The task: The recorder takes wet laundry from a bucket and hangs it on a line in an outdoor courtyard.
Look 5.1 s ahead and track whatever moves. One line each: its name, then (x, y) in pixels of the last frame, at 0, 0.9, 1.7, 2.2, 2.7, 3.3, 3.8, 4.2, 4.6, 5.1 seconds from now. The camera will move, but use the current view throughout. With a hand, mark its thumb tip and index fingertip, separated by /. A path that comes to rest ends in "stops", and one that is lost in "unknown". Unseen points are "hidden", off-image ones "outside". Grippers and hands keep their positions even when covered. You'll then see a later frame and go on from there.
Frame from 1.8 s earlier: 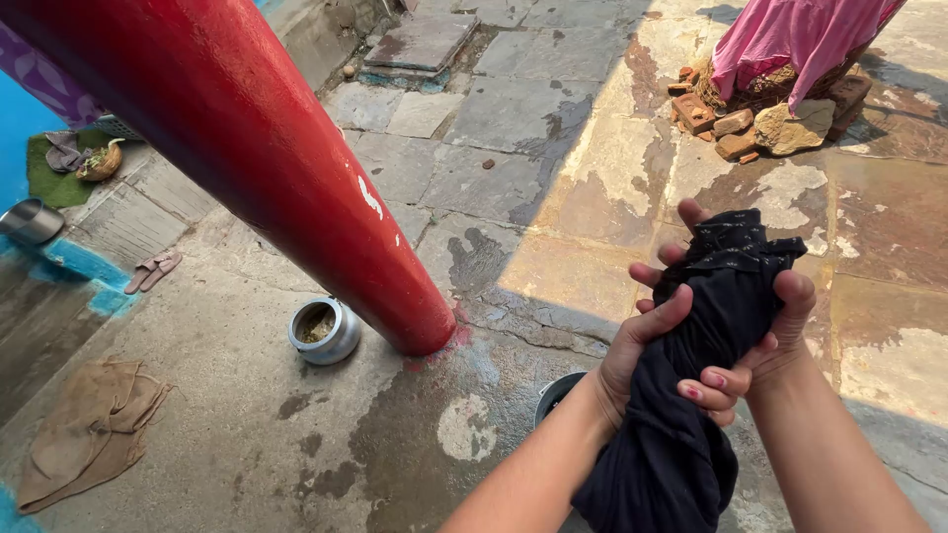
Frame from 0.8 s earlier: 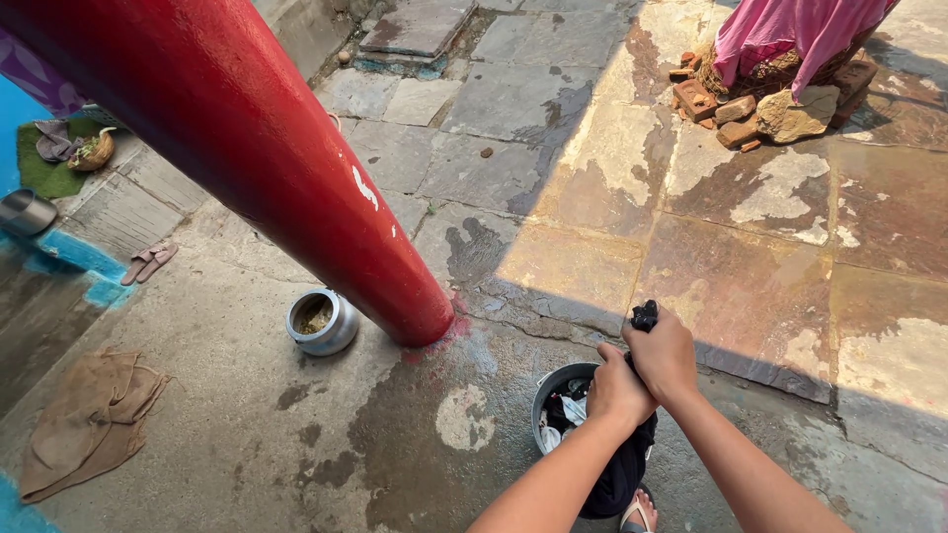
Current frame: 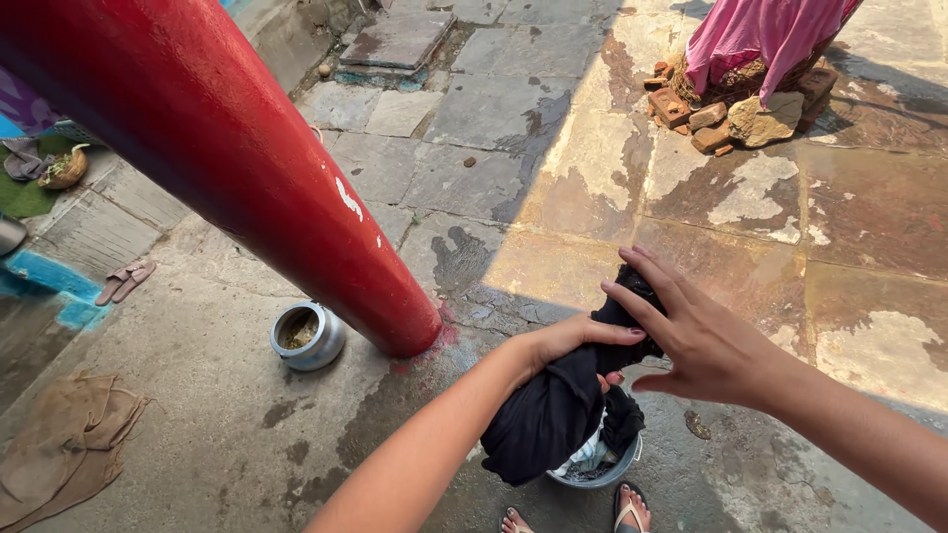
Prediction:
dark navy T-shirt: (555, 400) (585, 418) (602, 408) (572, 409) (580, 439) (595, 391) (608, 377) (598, 393) (605, 362) (604, 311)
left hand: (640, 332)/(635, 351) (625, 394)/(610, 371) (636, 402)/(615, 345) (639, 354)/(621, 354) (681, 426)/(652, 414) (620, 365)/(607, 318) (609, 368)/(600, 319) (649, 369)/(628, 347) (609, 305)/(625, 320) (588, 271)/(546, 282)
right hand: (630, 378)/(613, 272) (646, 362)/(634, 339) (661, 399)/(644, 374) (657, 395)/(654, 278) (677, 379)/(624, 327) (654, 353)/(647, 335) (667, 371)/(644, 343) (636, 332)/(644, 307) (641, 300)/(641, 282) (719, 303)/(717, 296)

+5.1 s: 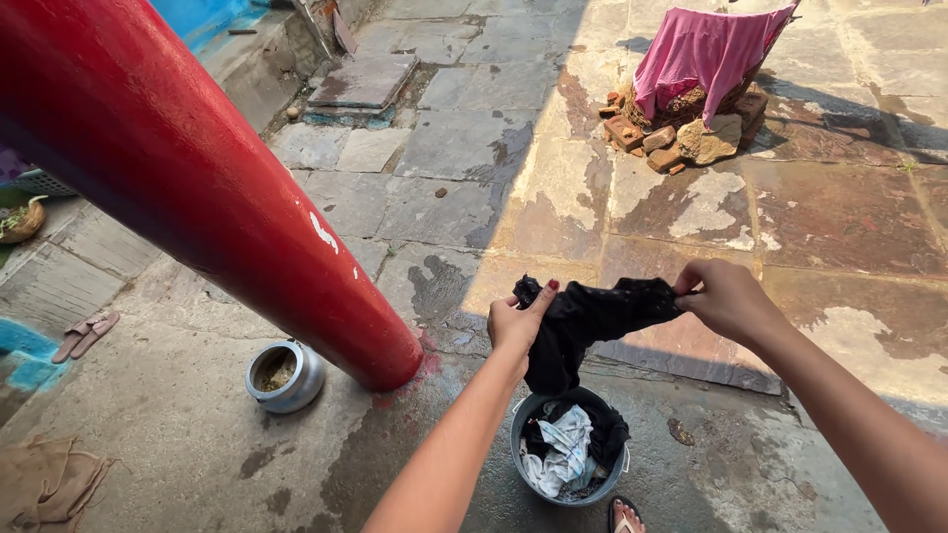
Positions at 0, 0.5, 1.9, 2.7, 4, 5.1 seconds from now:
dark navy T-shirt: (575, 326) (591, 320) (588, 318) (569, 321) (635, 240) outside
left hand: (556, 288)/(518, 303) (594, 244)/(571, 257) (551, 326)/(527, 224) (484, 241)/(490, 233) (487, 166)/(492, 169) outside
right hand: (679, 310)/(677, 304) (626, 303)/(625, 294) (676, 218)/(663, 226) (664, 335)/(683, 345) (750, 173)/(750, 180) unknown

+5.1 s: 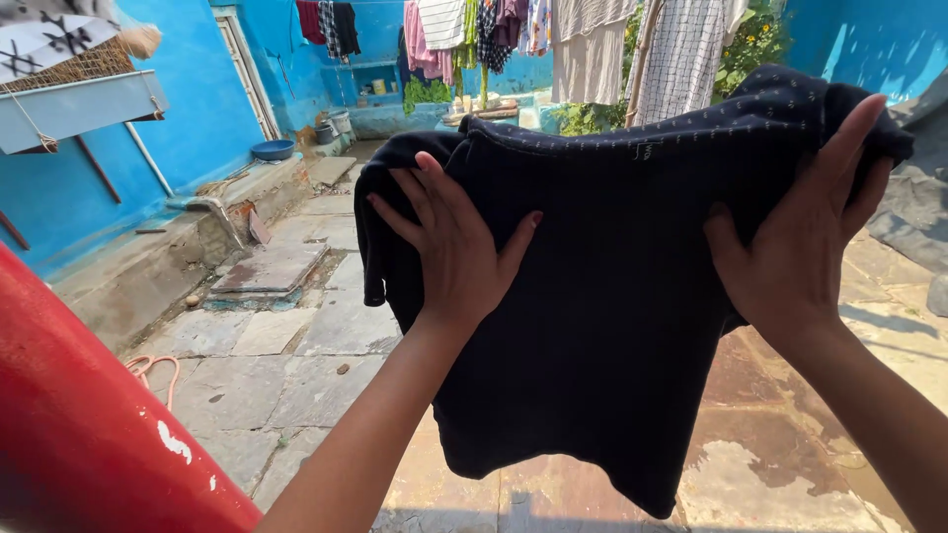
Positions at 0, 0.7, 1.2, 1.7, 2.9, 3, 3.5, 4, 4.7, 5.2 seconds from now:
dark navy T-shirt: (600, 296) (726, 207) (783, 119) (898, 71) outside outside outside outside outside outside
left hand: (536, 218)/(423, 162) (679, 105)/(717, 65) (738, 62)/outside (863, 28)/outside outside outside outside outside outside outside
right hand: (700, 208)/(872, 123) (865, 115)/(880, 65) (899, 71)/outside outside outside outside outside outside outside outside

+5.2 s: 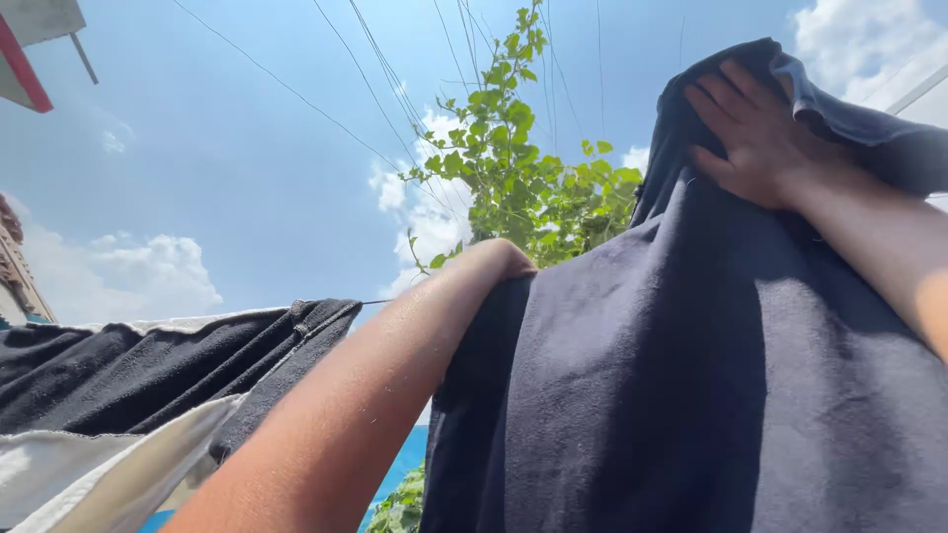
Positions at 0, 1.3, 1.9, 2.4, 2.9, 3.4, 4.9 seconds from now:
dark navy T-shirt: (681, 341) (673, 426) (675, 464) (777, 468) outside outside outside
left hand: (539, 270)/(520, 256) (647, 288)/(583, 297) (597, 281)/(522, 251) (703, 289)/(624, 223) outside/(852, 156) outside outside
right hand: (695, 156)/(693, 95) (820, 198)/(827, 211) (694, 253)/(738, 206) (870, 231)/(877, 204) outside outside outside

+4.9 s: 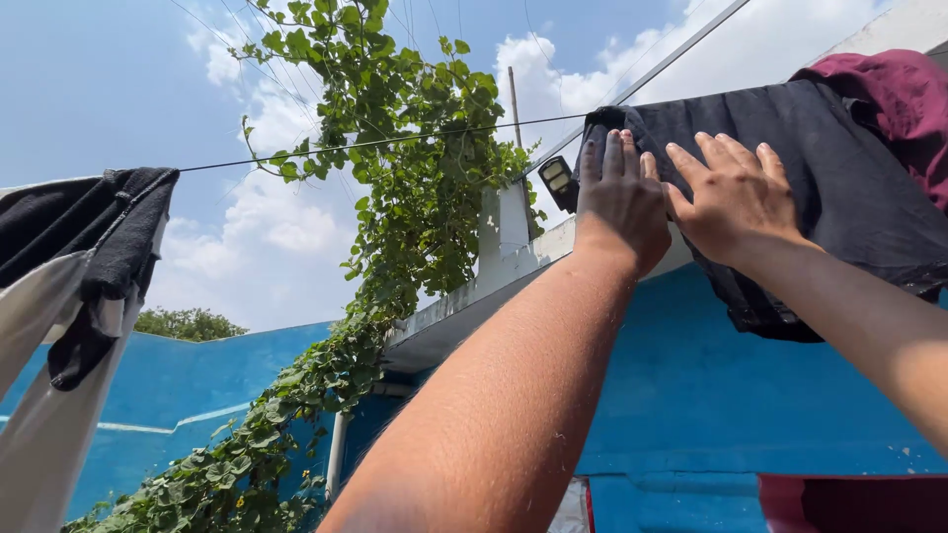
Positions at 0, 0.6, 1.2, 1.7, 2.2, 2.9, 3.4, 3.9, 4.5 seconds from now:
dark navy T-shirt: (792, 200) (545, 167) stops
black and white striped sweatshirt: (71, 326) (71, 326) outside outside (107, 379) (453, 299) (505, 281) (481, 275) (565, 313)
left hand: (660, 194)/(643, 145) (265, 167)/(246, 127) (23, 168)/(6, 143) (20, 214)/outside (214, 219)/(177, 208) (557, 212)/(510, 158) (476, 134)/(444, 129) (433, 131)/(376, 115) (555, 236)/(506, 161)
right hand: (668, 189)/(675, 142) (339, 200)/(346, 153) (115, 174)/(168, 128) (127, 223)/(147, 187) (327, 223)/(322, 181) (593, 183)/(594, 143) (661, 145)/(652, 107) (487, 158)/(497, 108) (566, 235)/(561, 184)

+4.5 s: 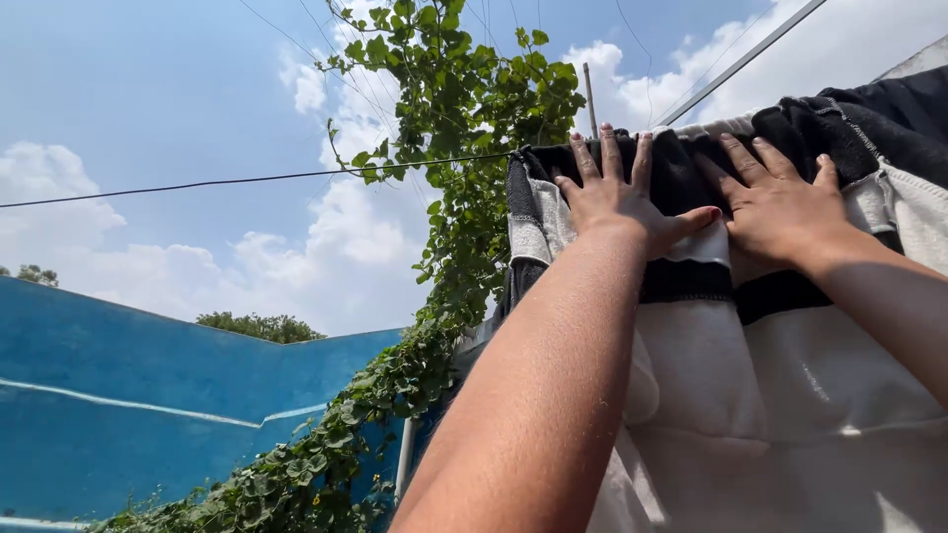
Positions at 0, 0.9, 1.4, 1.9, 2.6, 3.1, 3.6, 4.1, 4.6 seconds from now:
black and white striped sweatshirt: (726, 318) (650, 230) (721, 218) (721, 218) hidden hidden hidden hidden hidden
left hand: (716, 218)/(644, 129) (666, 326)/(596, 200) outside/(615, 327) unknown
right hand: (711, 223)/(704, 161) (681, 276)/(704, 213) (643, 389)/(645, 285) unknown

